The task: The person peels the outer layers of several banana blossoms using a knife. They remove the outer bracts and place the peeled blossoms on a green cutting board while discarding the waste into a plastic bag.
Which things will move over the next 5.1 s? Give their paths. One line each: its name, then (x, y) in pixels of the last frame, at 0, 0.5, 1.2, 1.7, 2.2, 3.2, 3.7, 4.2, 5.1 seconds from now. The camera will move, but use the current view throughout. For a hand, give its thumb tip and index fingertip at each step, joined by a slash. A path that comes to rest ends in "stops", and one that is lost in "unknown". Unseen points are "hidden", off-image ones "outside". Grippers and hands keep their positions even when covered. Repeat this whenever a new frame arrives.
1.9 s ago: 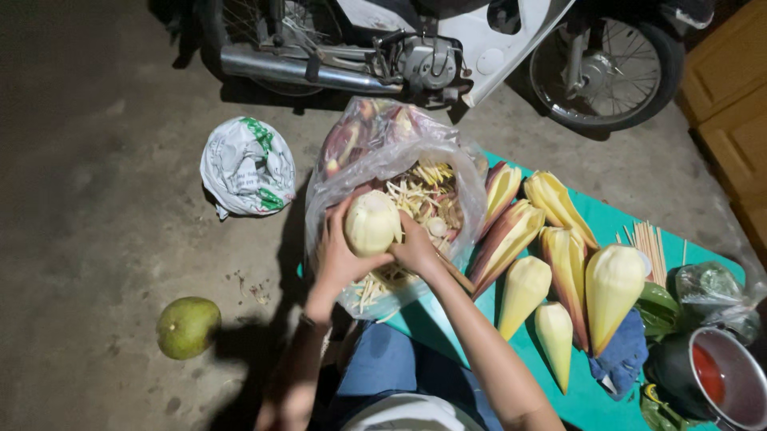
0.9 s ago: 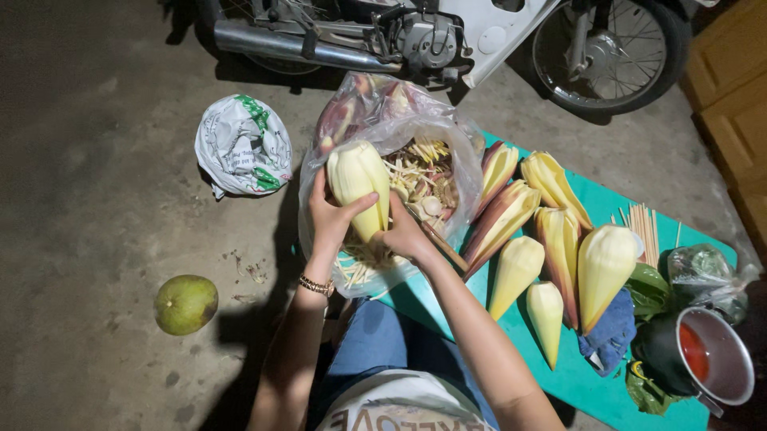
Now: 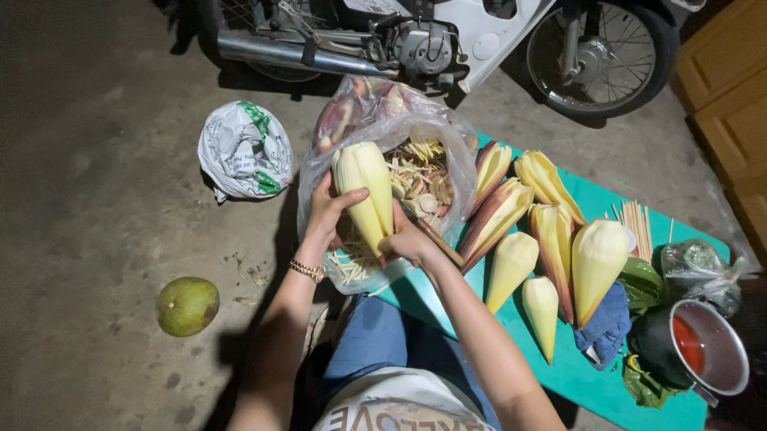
large pale banana blossom: (364, 189) (365, 190) (372, 188) (363, 186) (376, 189) (383, 201) (384, 214) (380, 210) (332, 213)
pale yellow banana blossom bract: hidden hidden hidden hidden hidden hidden (400, 178) (392, 181) (407, 156)
left hand: (364, 193)/(354, 164) (360, 192)/(353, 164) (369, 186)/(358, 158) (353, 180)/(348, 161) (375, 192)/(363, 170) (370, 195)/(366, 184) (375, 209)/(365, 186) (371, 228)/(362, 184) (349, 234)/(284, 198)
right hand: (381, 247)/(378, 196) (389, 245)/(378, 196) (391, 250)/(384, 206) (390, 249)/(379, 203) (408, 222)/(410, 197) (420, 203)/(418, 197) (418, 189)/(422, 187) (411, 208)/(405, 200) (439, 167)/(438, 163)

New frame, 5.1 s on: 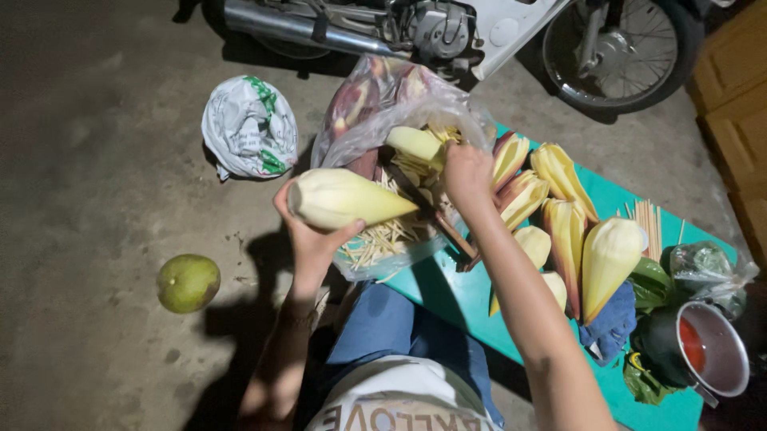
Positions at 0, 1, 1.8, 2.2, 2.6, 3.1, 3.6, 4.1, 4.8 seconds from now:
large pale banana blossom: (342, 200) (384, 200) (375, 202) stops
pale yellow banana blossom bract: (421, 146) (510, 218) (514, 205) (512, 199) (512, 197) (506, 209) (509, 204) (507, 201) (516, 197)
left hand: (361, 222)/(297, 182) (414, 209)/(402, 168) (483, 206)/(504, 185) (481, 210)/(503, 188) (477, 207)/(503, 182) (480, 203)/(496, 194) (472, 219)/(477, 217) (447, 261)/(455, 258) (473, 226)/(474, 225)
right hand: (452, 159)/(452, 155) (477, 238)/(500, 227) (495, 225)/(508, 220) (487, 221)/(507, 219) (490, 220)/(502, 217) (497, 223)/(518, 213) (493, 228)/(517, 207) (477, 233)/(517, 207) (476, 224)/(513, 205)

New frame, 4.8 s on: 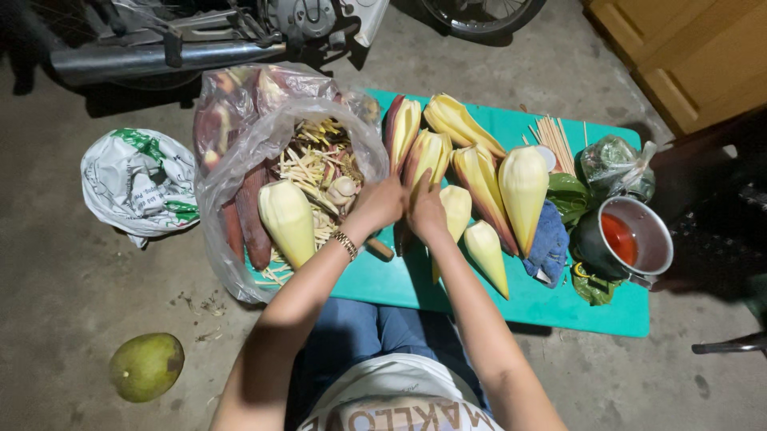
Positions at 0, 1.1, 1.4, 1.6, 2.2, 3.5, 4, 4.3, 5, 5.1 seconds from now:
large pale banana blossom: (288, 220) (288, 220) (288, 220) (295, 226) (339, 206) (507, 233) stops
pale yellow banana blossom bract: (427, 165) (426, 176) (426, 182) stops
wooden-handled knife: (336, 215) (336, 215) (336, 215) (336, 215) (336, 215) (336, 215) (349, 232) (340, 232) (350, 223) (351, 222)
long purple bract: (252, 218) (252, 218) (252, 218) (252, 218) (252, 218) (252, 218) (252, 218) (253, 205) (256, 183) (255, 181)
left hand: (402, 205)/(403, 203) (412, 197)/(410, 173) (362, 230)/(345, 208) (324, 244)/(260, 224) (367, 234)/(357, 212) (324, 260)/(319, 243) (265, 264)/(250, 251) (275, 228)/(234, 206) (292, 202)/(272, 174) (287, 202)/(270, 174)
right hand: (405, 200)/(432, 169) (437, 172)/(449, 169) (446, 192)/(451, 186) (437, 215)/(436, 212) (406, 248)/(417, 214) (428, 251)/(428, 242) (370, 251)/(375, 232) (356, 245)/(367, 229) (323, 207)/(322, 187) (326, 214)/(324, 191)

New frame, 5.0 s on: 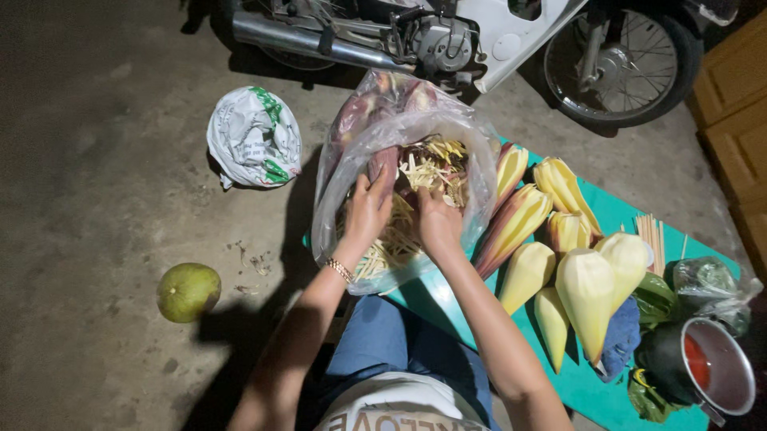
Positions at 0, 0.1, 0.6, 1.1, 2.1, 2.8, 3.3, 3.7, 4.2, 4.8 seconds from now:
wooden-handled knife: (442, 234) (442, 234) (447, 236) (389, 273) (430, 279) (451, 283) (451, 281) (468, 282) (443, 281) (261, 245)
long purple bract: (382, 168) (380, 166) (361, 182) (359, 189) stops
left hand: (391, 197)/(386, 167) (384, 195)/(383, 167) (363, 209)/(360, 171) (358, 246)/(362, 233) (406, 221)/(406, 222) (385, 194)/(377, 204) (424, 222)/(421, 220) (377, 178)/(371, 187) (334, 205)/(324, 190) (290, 305)/(282, 298)
right hand: (414, 212)/(421, 194) (415, 218)/(422, 198) (467, 269)/(483, 254) (432, 288)/(409, 284) (438, 303)/(418, 295) (453, 300)/(427, 295) (446, 304)/(424, 297) (458, 309)/(442, 300) (449, 311)/(443, 297) (369, 322)/(367, 308)

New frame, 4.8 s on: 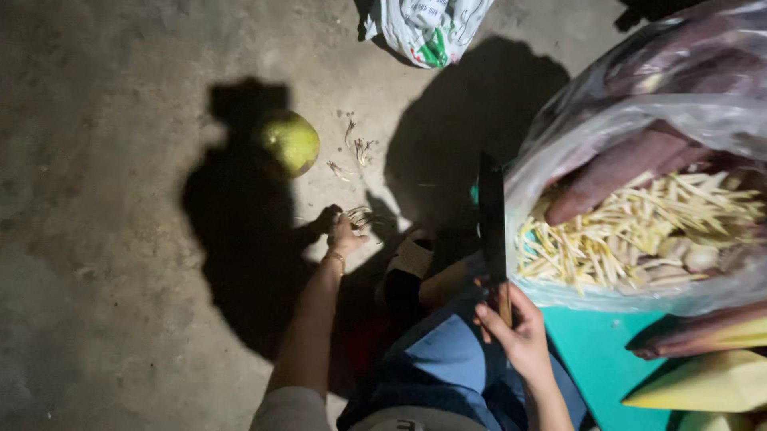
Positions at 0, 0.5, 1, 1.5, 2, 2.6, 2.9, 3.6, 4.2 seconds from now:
wooden-handled knife: (496, 245) (484, 248) (503, 245) (658, 300) (628, 298) (555, 159) (560, 157) (542, 163) (745, 267)
clump of banana floret scraps: (357, 218) (361, 222) (354, 199) (481, 197) hidden hidden hidden hidden hidden
small wilted floret scraps: (361, 151) (361, 151) (361, 151) (361, 151) (361, 151) (361, 151) (350, 139) (357, 122) hidden
left hand: (365, 223)/(359, 211) (373, 227)/(374, 206) (361, 197)/(358, 191) (501, 220)/(493, 194) (457, 166)/(456, 151) (358, 188)/(342, 180) (364, 152)/(335, 138) (368, 134)/(362, 131) (644, 186)/(655, 121)
right hand: (479, 307)/(479, 289) (471, 313)/(475, 287) (481, 308)/(487, 284) (566, 339)/(575, 316) (555, 330)/(562, 308) (520, 236)/(533, 235) (524, 237)/(530, 221) (512, 239)/(515, 228) (617, 306)/(625, 279)

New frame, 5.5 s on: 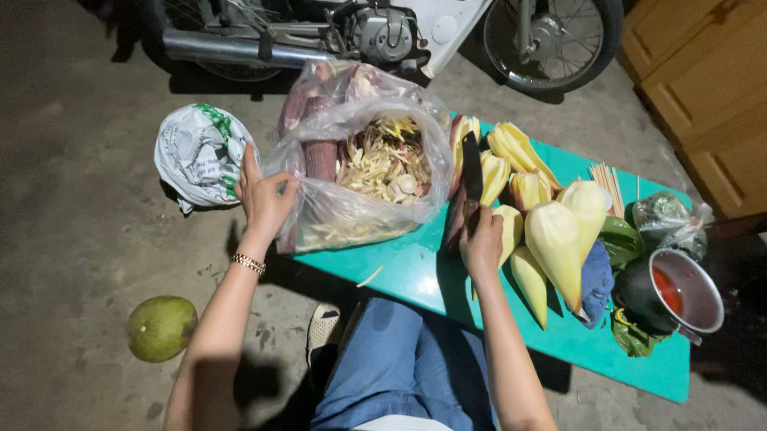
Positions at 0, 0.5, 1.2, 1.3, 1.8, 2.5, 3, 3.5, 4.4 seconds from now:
wooden-handled knife: (472, 189) (432, 199) (329, 223) stops
clear plastic bag of peelings: (360, 162) (372, 164) (283, 171) (248, 180) (161, 280) (242, 279) (241, 284) (228, 286) (231, 291)
single thin pale floret: (370, 277) (370, 277) (370, 277) (370, 277) (370, 277) (370, 277) (370, 277) (370, 277) (314, 277)
left hand: (295, 184)/(291, 182) (279, 169)/(281, 169) (79, 161)/(113, 155) (26, 178)/(63, 167) (61, 322)/(83, 316) (242, 344)/(194, 317) (262, 347)/(222, 310) (214, 328)/(175, 316) (217, 298)/(209, 263)
right hand: (464, 228)/(484, 206) (449, 163)/(463, 134) (381, 26)/outside (338, 14)/outside (178, 115)/(153, 99) (266, 165)/(269, 166) (265, 325)/(238, 315) (312, 303)/(306, 283) (302, 277)/(304, 275)

